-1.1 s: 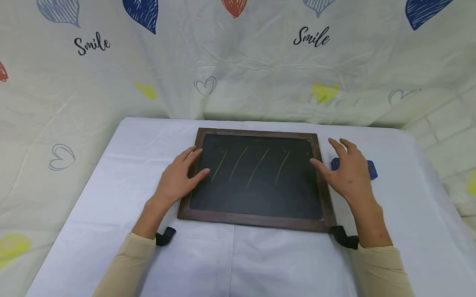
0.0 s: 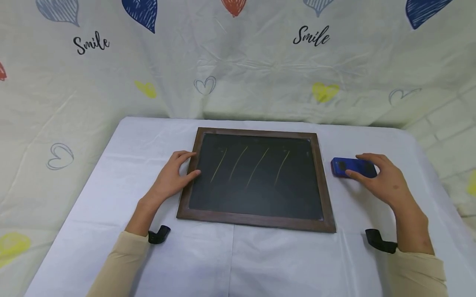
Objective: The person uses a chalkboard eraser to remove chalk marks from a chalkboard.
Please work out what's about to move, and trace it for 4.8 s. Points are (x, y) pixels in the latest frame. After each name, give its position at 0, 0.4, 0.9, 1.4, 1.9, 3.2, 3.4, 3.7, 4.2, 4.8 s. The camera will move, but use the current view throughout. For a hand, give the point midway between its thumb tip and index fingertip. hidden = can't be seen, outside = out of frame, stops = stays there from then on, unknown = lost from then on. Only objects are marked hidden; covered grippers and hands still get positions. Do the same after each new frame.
blue chalkboard eraser: (354, 168) (354, 168) (354, 168) (354, 167) (350, 161) (323, 147) (319, 147) (312, 147) (305, 149) (303, 150)
right hand: (360, 165) (360, 167) (359, 168) (359, 167) (355, 161) (327, 147) (322, 147) (316, 147) (311, 148) (308, 150)

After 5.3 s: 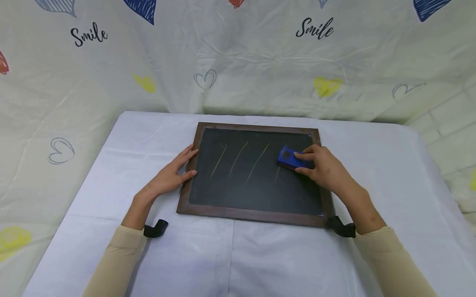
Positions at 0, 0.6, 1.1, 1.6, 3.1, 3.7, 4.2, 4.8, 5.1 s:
blue chalkboard eraser: (296, 161) (285, 181) (282, 190) (283, 189) (294, 144) (293, 142) (287, 138) (278, 143) (270, 152)
right hand: (303, 162) (292, 183) (288, 193) (289, 192) (300, 143) (300, 142) (293, 139) (283, 144) (275, 153)

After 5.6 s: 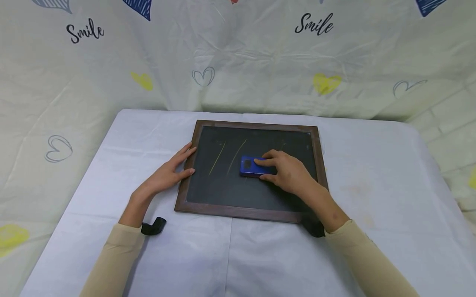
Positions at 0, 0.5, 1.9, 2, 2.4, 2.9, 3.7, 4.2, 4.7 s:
blue chalkboard eraser: (259, 167) (254, 185) (269, 153) (270, 150) (277, 140) (278, 138) (274, 137) (267, 136) (261, 136)
right hand: (264, 169) (260, 188) (275, 153) (276, 150) (283, 140) (285, 138) (280, 137) (273, 136) (266, 136)

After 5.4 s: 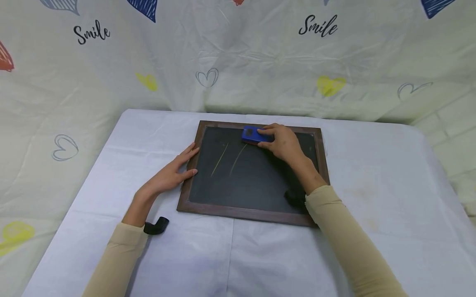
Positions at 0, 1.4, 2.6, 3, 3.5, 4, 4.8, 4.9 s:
blue chalkboard eraser: (258, 136) (239, 183) (243, 165) (248, 151) (252, 141) (253, 140) (246, 137) (246, 137)
right hand: (264, 137) (245, 185) (248, 167) (254, 153) (258, 144) (259, 142) (252, 138) (252, 138)

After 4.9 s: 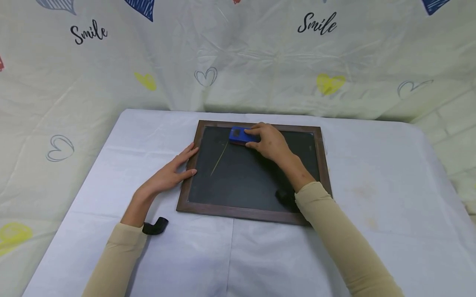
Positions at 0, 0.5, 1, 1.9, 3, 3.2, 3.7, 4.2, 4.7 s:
blue chalkboard eraser: (245, 136) (243, 139) (231, 150) (217, 186) (231, 146) (233, 142) (235, 141) (250, 134) (295, 134)
right hand: (251, 137) (248, 139) (236, 152) (224, 188) (236, 147) (239, 142) (241, 142) (257, 134) (302, 136)

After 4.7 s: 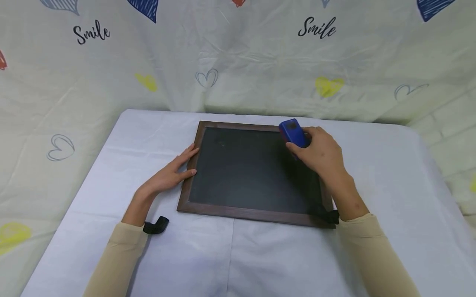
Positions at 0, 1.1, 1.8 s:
blue chalkboard eraser: (295, 135) (354, 166) (354, 169)
right hand: (302, 137) (366, 167) (374, 158)

